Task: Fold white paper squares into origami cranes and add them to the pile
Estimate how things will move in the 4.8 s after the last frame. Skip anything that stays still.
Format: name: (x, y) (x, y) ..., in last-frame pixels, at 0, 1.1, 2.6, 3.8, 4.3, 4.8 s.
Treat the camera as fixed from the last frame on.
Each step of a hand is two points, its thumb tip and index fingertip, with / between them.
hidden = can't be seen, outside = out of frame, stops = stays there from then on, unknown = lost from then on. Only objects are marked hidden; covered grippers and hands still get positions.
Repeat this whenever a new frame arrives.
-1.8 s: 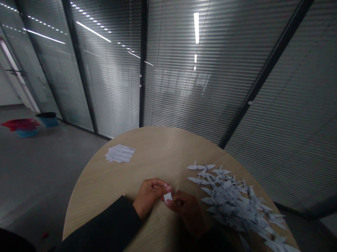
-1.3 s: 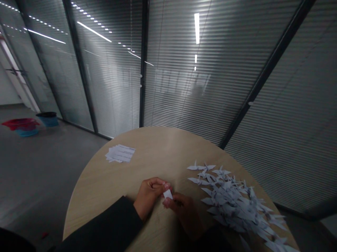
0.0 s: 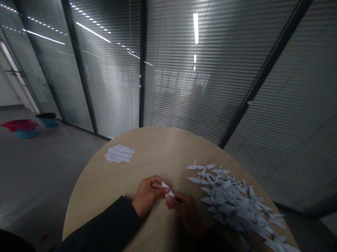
left hand: (173, 190)/(167, 187) (170, 184)/(165, 183) (172, 189)/(171, 186) (174, 189)/(168, 185) (172, 189)/(171, 186) (178, 202)/(174, 186)
right hand: (168, 195)/(169, 207) (175, 192)/(172, 189) (178, 188)/(177, 191) (174, 187)/(173, 190) (170, 191)/(172, 192) (172, 191)/(176, 195)

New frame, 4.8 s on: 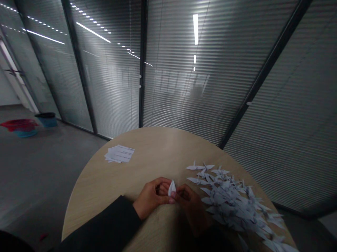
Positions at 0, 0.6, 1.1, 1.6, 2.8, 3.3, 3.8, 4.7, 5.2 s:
white origami paper crane: (172, 188) (172, 193) (172, 193) (172, 200) (170, 188) (167, 190) (169, 190) (172, 191) (172, 192)
left hand: (177, 202)/(174, 186) (172, 199)/(173, 181) (175, 196)/(171, 187) (173, 202)/(172, 195) (169, 183)/(167, 181) (169, 182)/(165, 186) (171, 187)/(167, 183) (173, 186)/(173, 188) (174, 188)/(172, 188)
right hand: (172, 191)/(175, 196) (172, 192)/(172, 193) (173, 190)/(171, 192) (177, 191)/(171, 195) (173, 191)/(173, 196) (171, 194)/(171, 202) (171, 193)/(171, 196) (174, 193)/(173, 195) (175, 193)/(173, 197)

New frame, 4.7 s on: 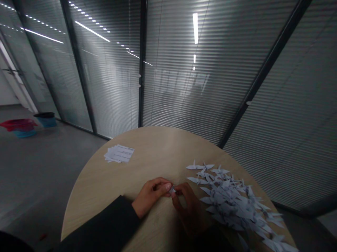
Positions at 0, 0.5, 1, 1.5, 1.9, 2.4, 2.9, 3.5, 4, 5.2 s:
white origami paper crane: (172, 190) (172, 192) (171, 191) (170, 191) (169, 187) (164, 185) (166, 191) (167, 192) (168, 188) (164, 190)
left hand: (173, 186)/(173, 188) (174, 188)/(171, 187) (172, 186)/(169, 190) (170, 185)/(168, 189) (168, 179)/(165, 185) (162, 172)/(158, 179) (166, 181)/(166, 186) (168, 181)/(166, 186) (175, 192)/(168, 191) (168, 182)/(165, 189)
right hand: (173, 192)/(172, 195) (175, 193)/(173, 197) (175, 193)/(173, 198) (175, 193)/(172, 198) (175, 192)/(172, 198) (169, 196)/(166, 199) (164, 197)/(164, 202) (165, 198)/(166, 208) (168, 196)/(167, 205) (168, 195)/(166, 205)

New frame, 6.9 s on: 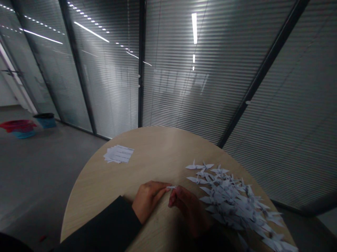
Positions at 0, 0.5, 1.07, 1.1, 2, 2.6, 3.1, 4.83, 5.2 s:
white origami paper crane: (171, 188) (171, 186) (170, 188) (170, 189) (164, 187) (173, 186) (169, 189) (172, 188) (172, 188)
left hand: (170, 190)/(174, 187) (172, 192)/(174, 190) (170, 183)/(172, 183) (171, 185)/(172, 183) (169, 182)/(169, 190) (163, 175)/(172, 177) (170, 186)/(166, 180) (167, 180)/(164, 191) (167, 179)/(164, 191)
right hand: (177, 187)/(173, 200) (173, 189)/(170, 195) (171, 193)/(172, 200) (170, 194)/(172, 200) (166, 195)/(169, 204) (172, 187)/(173, 198) (172, 190)/(173, 200) (180, 187)/(178, 197) (181, 186)/(178, 197)

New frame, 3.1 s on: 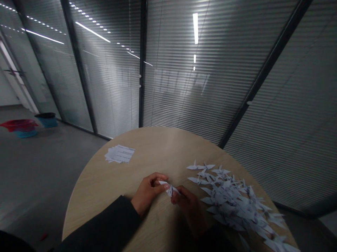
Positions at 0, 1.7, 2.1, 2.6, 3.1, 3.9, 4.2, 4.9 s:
white origami paper crane: (170, 189) (174, 189) (174, 188) (170, 192) (168, 200) (166, 195) (168, 188) (164, 192)
left hand: (171, 186)/(167, 180) (168, 180)/(165, 191) (168, 179)/(165, 191) (162, 170)/(168, 179) (173, 188)/(170, 192) (171, 189)/(171, 192) (171, 191)/(171, 193) (167, 178)/(168, 181)
right hand: (173, 190)/(174, 200) (182, 187)/(179, 198) (182, 187)/(179, 198) (179, 187)/(178, 200) unknown

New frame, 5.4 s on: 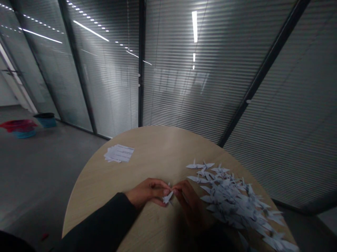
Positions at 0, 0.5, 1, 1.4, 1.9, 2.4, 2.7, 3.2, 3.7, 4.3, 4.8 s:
left hand: (171, 193)/(171, 193) (169, 185)/(172, 193) (169, 203)/(171, 194) (169, 197)/(167, 194) (169, 197)/(167, 194) (171, 198)/(168, 195) (171, 198)/(168, 195) (172, 200)/(169, 200) (172, 197)/(169, 197) (171, 189)/(169, 193) (172, 187)/(168, 190)
right hand: (176, 188)/(172, 194) (175, 190)/(172, 195) (175, 192)/(172, 197) (173, 194)/(170, 194) (174, 195)/(171, 194) (174, 195)/(171, 194) (174, 195)/(172, 194) (174, 195)/(172, 195) (175, 195)/(172, 196) (175, 192)/(170, 193) (174, 190)/(173, 194)

